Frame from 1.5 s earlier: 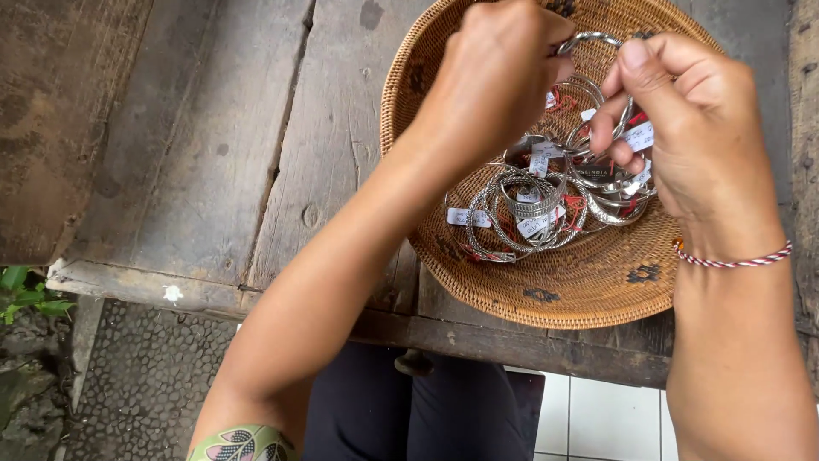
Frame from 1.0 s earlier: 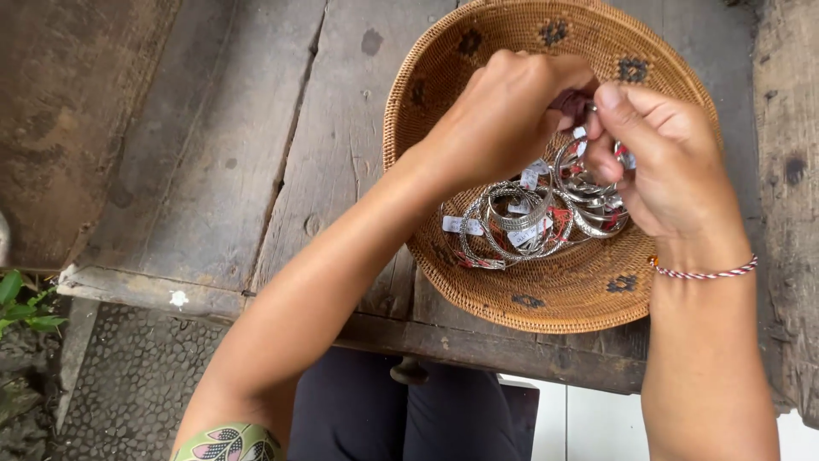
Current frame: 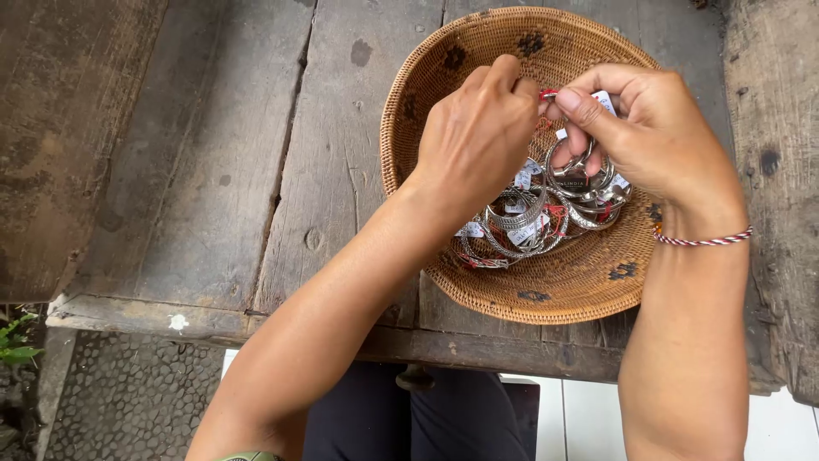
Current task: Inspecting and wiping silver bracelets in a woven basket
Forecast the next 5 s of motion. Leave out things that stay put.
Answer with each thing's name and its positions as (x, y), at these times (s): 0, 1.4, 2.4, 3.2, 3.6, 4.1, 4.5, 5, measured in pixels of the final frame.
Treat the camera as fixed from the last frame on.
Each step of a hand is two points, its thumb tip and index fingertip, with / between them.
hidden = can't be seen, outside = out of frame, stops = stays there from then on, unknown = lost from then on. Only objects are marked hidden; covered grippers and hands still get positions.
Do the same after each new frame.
braided silver cuff bracelet with tags: (563, 122) (565, 135) (577, 113) (556, 133) (552, 135) (550, 136) (546, 143) (582, 105)
small purple polishing cloth: hidden (571, 131) (575, 113) (574, 120) (571, 120) (568, 119) (550, 117) (529, 80)
left hand: (520, 100)/(515, 104) (581, 94)/(551, 161) (587, 95)/(584, 118) (579, 92)/(551, 136) (579, 86)/(535, 136) (578, 88)/(554, 134) (558, 78)/(533, 131) (538, 39)/(530, 91)
right hand: (556, 96)/(556, 119) (581, 130)/(572, 124) (602, 97)/(598, 97) (577, 122)/(576, 113) (571, 122)/(572, 119) (574, 117)/(572, 107) (561, 130)/(559, 122) (589, 108)/(603, 36)

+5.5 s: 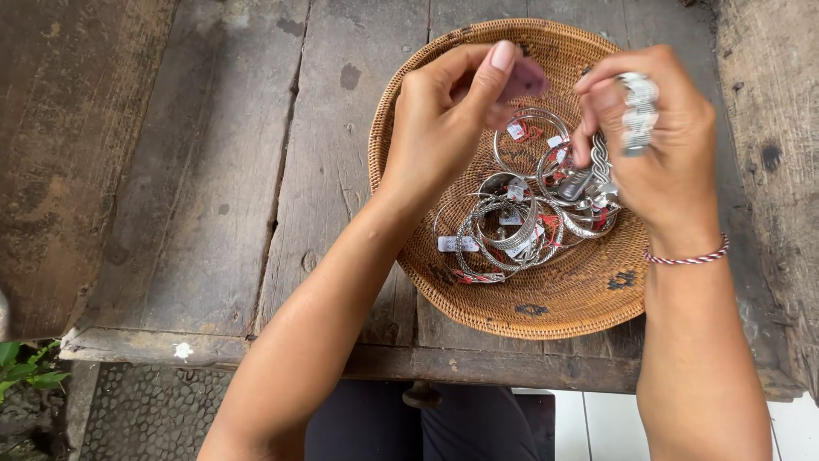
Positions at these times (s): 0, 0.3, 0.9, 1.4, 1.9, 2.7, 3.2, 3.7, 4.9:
braided silver cuff bracelet with tags: (623, 125) (577, 115) (563, 157) (564, 166) (572, 135) (547, 169) (556, 164) (562, 163) (581, 172)
small purple polishing cloth: (518, 79) (576, 84) (552, 80) (538, 83) (474, 89) (524, 106) (546, 83) (517, 106) (527, 112)
left hand: (509, 53)/(539, 73) (579, 124)/(592, 62) (556, 106)/(560, 94) (549, 106)/(551, 95) (532, 59)/(538, 52) (547, 104)/(517, 112) (563, 119)/(577, 92) (560, 112)/(533, 97) (564, 115)/(555, 120)
right hand: (591, 84)/(588, 88) (570, 100)/(570, 123) (537, 131)/(528, 116) (542, 119)/(541, 142) (569, 98)/(560, 115) (550, 132)/(533, 147) (556, 115)/(554, 134) (557, 130)/(530, 138) (548, 133)/(531, 166)

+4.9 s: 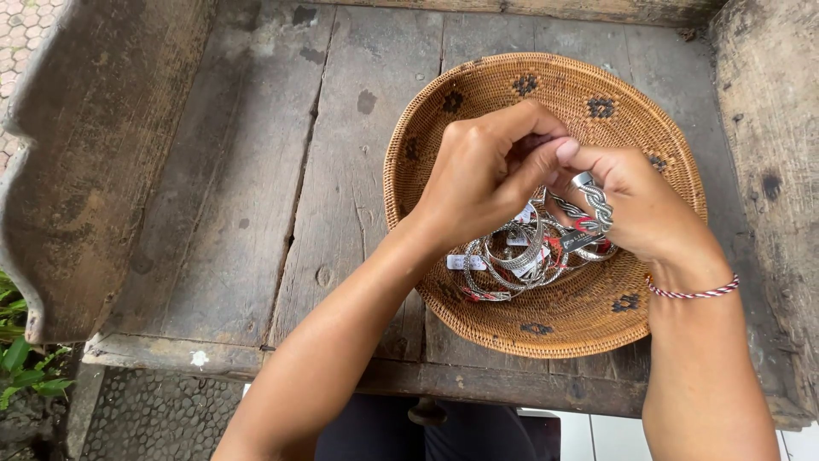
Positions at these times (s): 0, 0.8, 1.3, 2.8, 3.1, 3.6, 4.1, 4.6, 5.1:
braided silver cuff bracelet with tags: (586, 199) (589, 209) (596, 210) (577, 151) (579, 157) (542, 168) (550, 163) (558, 156) (545, 149)
small purple polishing cloth: (535, 143) (543, 149) (536, 149) (497, 112) (570, 129) (505, 135) (509, 140) (516, 137) (508, 124)
left hand: (569, 147)/(561, 151) (571, 155)/(572, 157) (576, 146)/(558, 164) (526, 101)/(510, 140) (562, 143)/(576, 98) (548, 118)/(521, 159) (559, 133)/(561, 135) (563, 140)/(569, 128) (544, 116)/(537, 129)
right hand: (554, 160)/(538, 190) (558, 181)/(561, 203) (563, 192)/(545, 199) (600, 150)/(581, 160) (586, 142)/(562, 154) (545, 188)/(546, 206) (553, 175)/(552, 190) (554, 166)/(548, 176) (541, 173)/(533, 189)

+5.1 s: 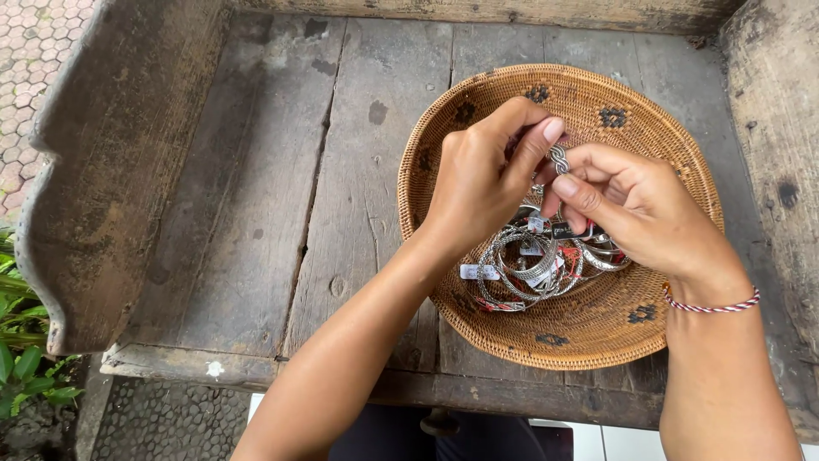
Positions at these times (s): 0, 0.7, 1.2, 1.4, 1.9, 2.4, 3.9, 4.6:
braided silver cuff bracelet with tags: (559, 161) (570, 152) (558, 166) (547, 163) (550, 162) (551, 156) (562, 187) (559, 185)
small purple polishing cloth: (522, 137) (551, 116) (522, 137) (525, 125) (509, 133) (511, 131) (538, 153) (534, 146)
left hand: (559, 129)/(552, 142) (568, 134)/(565, 118) (563, 140)/(550, 141) (549, 123)/(539, 124) (550, 130)/(538, 128) (547, 126)/(537, 128) (578, 166)/(574, 152) (575, 151)/(565, 148)
right hand: (554, 185)/(547, 200) (564, 166)/(556, 181) (557, 175)/(560, 202) (553, 182)/(553, 205) (553, 178)/(553, 198) (552, 176)/(548, 194) (565, 163)/(561, 188) (558, 173)/(549, 182)

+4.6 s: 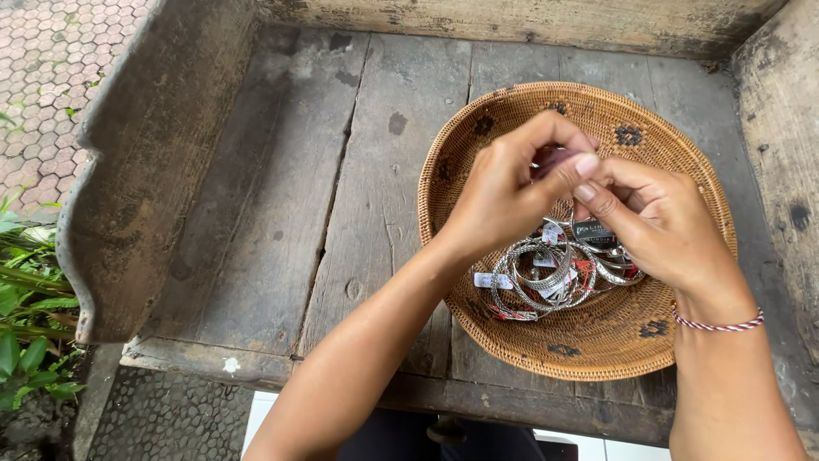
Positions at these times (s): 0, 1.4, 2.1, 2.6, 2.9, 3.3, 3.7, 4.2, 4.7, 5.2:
braided silver cuff bracelet with tags: (578, 199) (573, 195) (556, 176) (555, 170) (591, 142) (621, 148) (607, 167) (576, 169) (595, 174) (589, 164)
small purple polishing cloth: (555, 160) (556, 161) (519, 140) (504, 134) (511, 127) (561, 175) (548, 156) (527, 144) (559, 155) (540, 134)
left hand: (597, 166)/(587, 163) (601, 163)/(589, 164) (557, 130)/(553, 132) (542, 121)/(537, 126) (547, 114)/(539, 122) (608, 190)/(601, 170) (599, 164)/(581, 160) (576, 146)/(555, 146) (592, 160)/(583, 157) (573, 138)/(560, 131)
right hand: (577, 187)/(567, 195) (572, 195)/(565, 215) (568, 204)/(557, 213) (558, 212)/(551, 188) (585, 177)/(589, 190) (631, 145)/(630, 166) (619, 154)/(609, 166) (590, 183)/(571, 197) (584, 182)/(583, 190) (599, 185)/(607, 204)

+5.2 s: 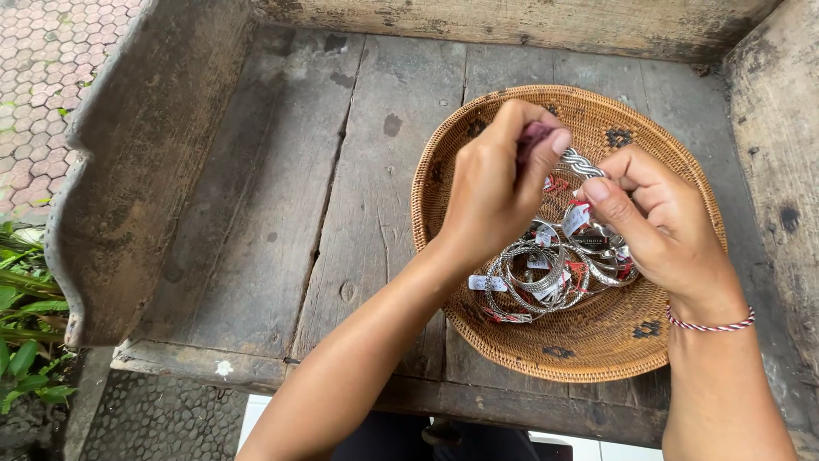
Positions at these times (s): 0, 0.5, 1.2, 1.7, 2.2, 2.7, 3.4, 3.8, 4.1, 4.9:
braided silver cuff bracelet with tags: (581, 165) (575, 167) (590, 173) (581, 164) (573, 169) (594, 179) (573, 164) (577, 167) (590, 180) (577, 165)
small purple polishing cloth: (532, 136) (530, 132) (548, 142) (533, 132) (528, 129) (561, 152) (522, 130) (528, 134) (556, 151) (527, 133)
left hand: (565, 139)/(552, 133) (553, 140)/(546, 134) (572, 151)/(562, 145) (557, 139)/(545, 137) (552, 134)/(542, 132) (581, 161)/(575, 156) (543, 133)/(534, 135) (550, 137)/(541, 135) (580, 156)/(570, 154) (552, 136)/(541, 138)
right hand: (591, 187)/(599, 205) (586, 186)/(590, 204) (584, 183)/(583, 193) (590, 181)/(594, 199) (583, 190)/(586, 202) (584, 183)/(588, 198) (590, 186)/(592, 203) (589, 185)/(595, 203) (582, 188)/(591, 197) (592, 185)/(596, 203)

